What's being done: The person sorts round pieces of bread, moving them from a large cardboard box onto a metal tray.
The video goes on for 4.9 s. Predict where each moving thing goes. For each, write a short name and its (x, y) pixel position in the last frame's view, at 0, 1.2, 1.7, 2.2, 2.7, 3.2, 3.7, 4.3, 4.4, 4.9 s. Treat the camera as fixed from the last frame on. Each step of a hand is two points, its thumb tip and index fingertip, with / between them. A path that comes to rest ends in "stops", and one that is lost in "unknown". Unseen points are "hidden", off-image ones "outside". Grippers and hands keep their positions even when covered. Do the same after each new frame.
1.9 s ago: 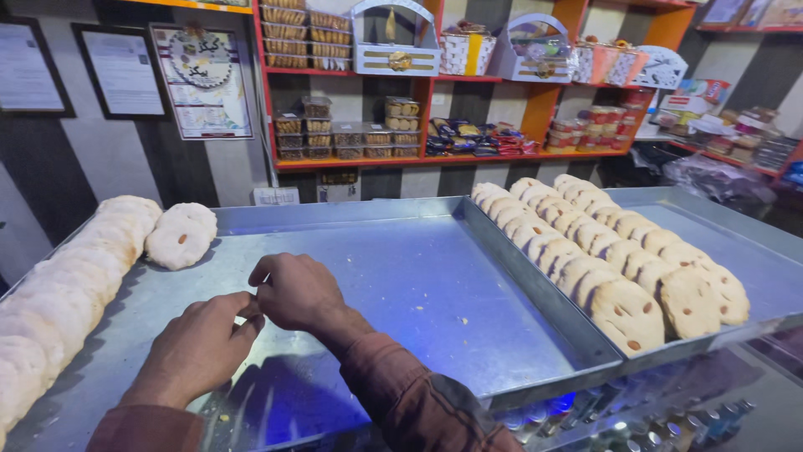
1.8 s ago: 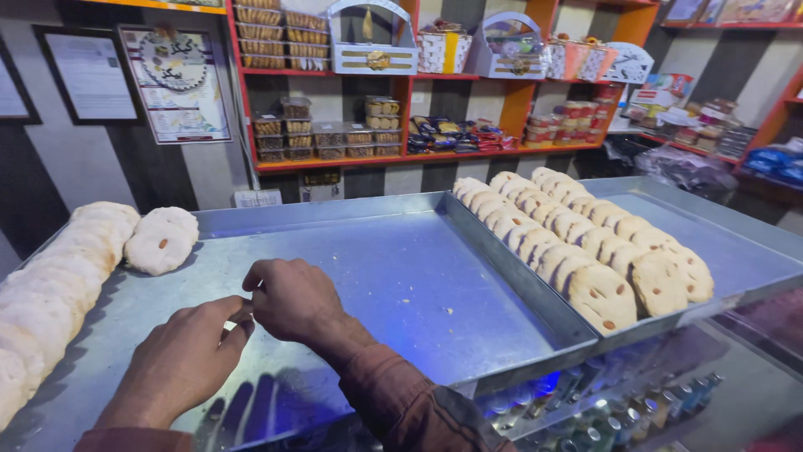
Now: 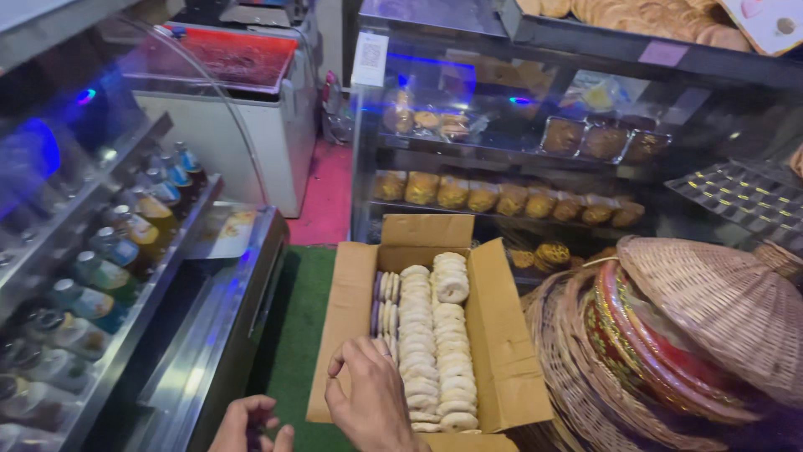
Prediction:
round white bread with almond: (452, 289) (452, 289) (452, 289) (452, 289) (452, 289) (452, 295) (449, 298) stops
left hand: (305, 425)/(285, 396) (407, 350)/(408, 338) (425, 326)/(420, 315) (439, 305)/(437, 291) (448, 310)/(453, 298) (447, 314)/(445, 296) (441, 330)/(438, 317) (442, 308)/(427, 307) (442, 306)/(426, 299) (443, 305)/(430, 295)
right hand: (333, 383)/(338, 376) (452, 351)/(450, 345) (460, 308)/(457, 299) (468, 301)/(465, 283) (468, 303)/(463, 286) (464, 303)/(460, 284) (458, 299)/(453, 298) (450, 296)/(452, 297) (449, 296)/(451, 299) (454, 292)/(453, 282)

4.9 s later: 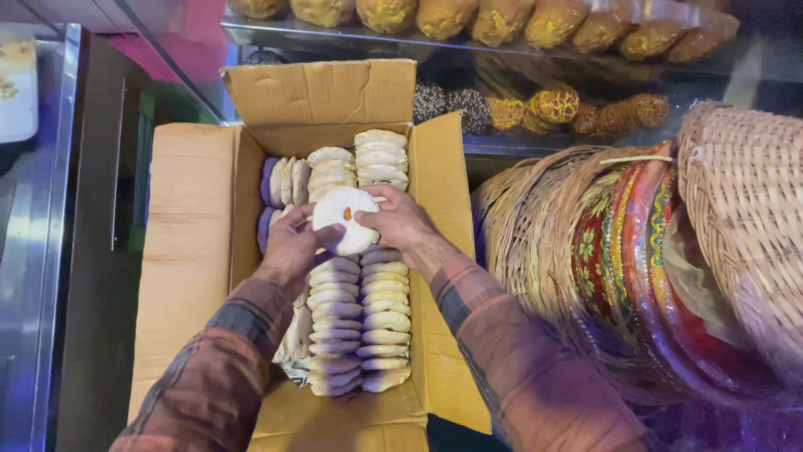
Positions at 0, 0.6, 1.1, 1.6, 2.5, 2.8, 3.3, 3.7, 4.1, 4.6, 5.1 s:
round white bread with almond: (345, 221) (336, 228) (240, 286) outside hidden hidden hidden hidden hidden hidden hidden
left hand: (344, 228)/(328, 204) (327, 239)/(302, 205) (248, 295)/(200, 246) outside unknown
right hand: (356, 215)/(361, 189) (355, 230)/(353, 184) (272, 280)/(262, 218) outside unknown

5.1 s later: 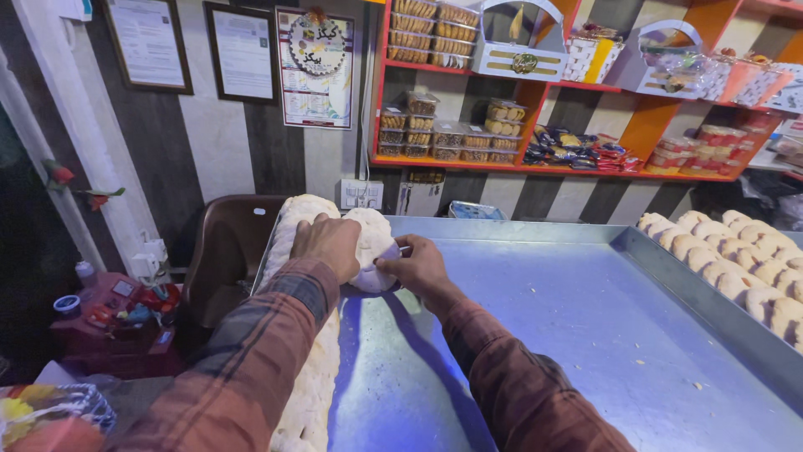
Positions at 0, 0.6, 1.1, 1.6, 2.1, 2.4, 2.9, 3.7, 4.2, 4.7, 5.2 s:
round white bread with almond: (371, 255) (376, 248) (369, 246) (368, 243) (365, 243) (360, 243) (360, 243) (360, 243) (360, 243) (360, 243) hidden
left hand: (347, 253)/(354, 246) (351, 250)/(358, 235) (356, 259)/(356, 243) (353, 272)/(362, 232) (353, 275)/(355, 245) (354, 287)/(357, 256) (372, 292)/(381, 279) (502, 386)/(501, 349) outside/(628, 430) outside outside
right hand: (373, 267)/(385, 250) (373, 258)/(392, 236) (361, 261)/(392, 242) (364, 261)/(386, 250) (361, 269)/(390, 253) (363, 275)/(393, 256) (408, 293)/(422, 268) (548, 384)/(529, 353) outside/(676, 434) outside outside

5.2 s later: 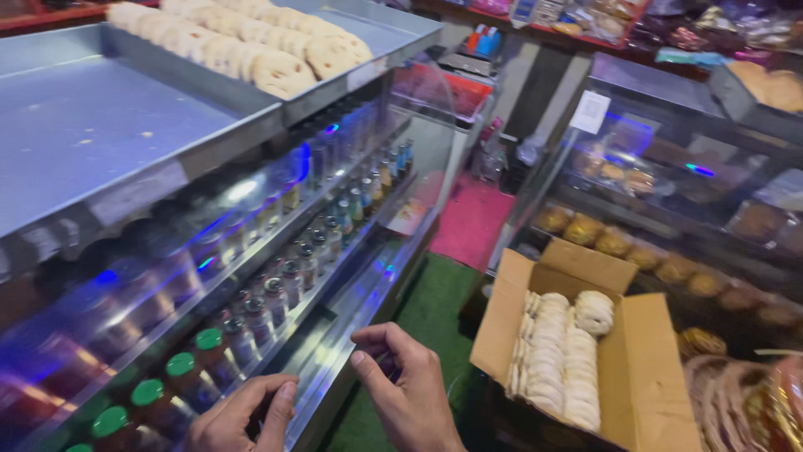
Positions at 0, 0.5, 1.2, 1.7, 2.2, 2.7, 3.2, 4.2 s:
left hand: (288, 382)/(300, 383) (474, 345)/(478, 350) (617, 312)/(604, 321) (599, 322)/(595, 304) (593, 334)/(594, 311) (591, 332)/(590, 316) (580, 328)/(565, 313) (592, 324)/(582, 318)
right hand: (356, 355)/(350, 345) (525, 340)/(524, 356) (623, 325)/(625, 340) (628, 322)/(621, 308) (611, 333)/(608, 314) (599, 328)/(595, 321) stops

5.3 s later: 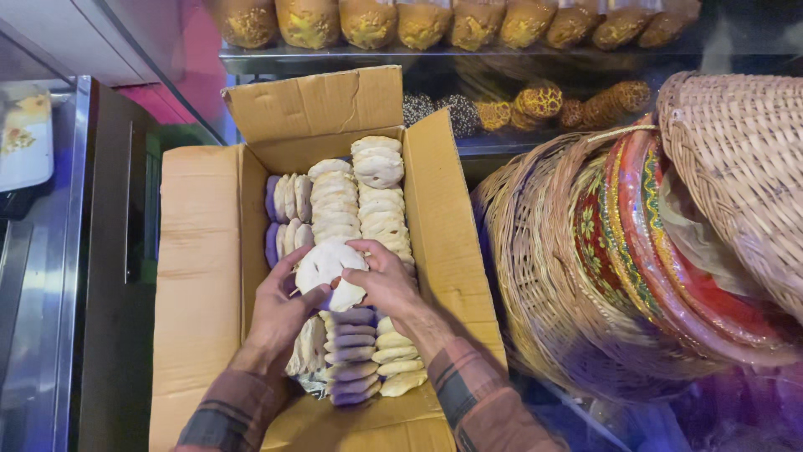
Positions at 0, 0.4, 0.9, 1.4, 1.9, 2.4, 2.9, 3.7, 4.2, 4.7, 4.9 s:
round white bread with almond: (331, 276) (319, 309) (265, 372) outside outside outside hidden hidden hidden hidden hidden
left hand: (331, 287)/(309, 246) (316, 327)/(296, 278) (255, 399)/(224, 344) outside outside outside unknown
right hand: (344, 272)/(350, 244) (333, 309)/(334, 278) (283, 362)/(293, 329) outside/(121, 434) outside unknown

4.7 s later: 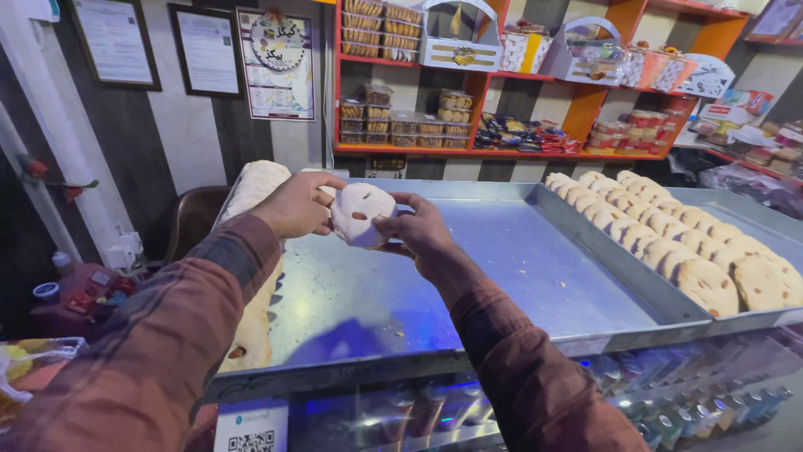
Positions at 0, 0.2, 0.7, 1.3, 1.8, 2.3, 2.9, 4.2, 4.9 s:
round white bread with almond: (364, 215) (336, 195) (294, 187) (296, 197) (308, 200) stops
left hand: (325, 216)/(345, 187) (310, 200)/(330, 177) (289, 193)/(307, 178) (295, 216)/(308, 202) (306, 224)/(316, 211) (308, 224)/(321, 205) (307, 225)/(318, 202) (311, 241)/(319, 218) (352, 238)/(360, 231)
right hand: (372, 222)/(385, 199) (352, 208)/(368, 189) (322, 207)/(342, 199) (328, 228)/(341, 215) (333, 234)/(345, 221) (332, 232)/(344, 212) (329, 233)/(345, 219) (349, 237)/(353, 224) (372, 222)/(374, 219)

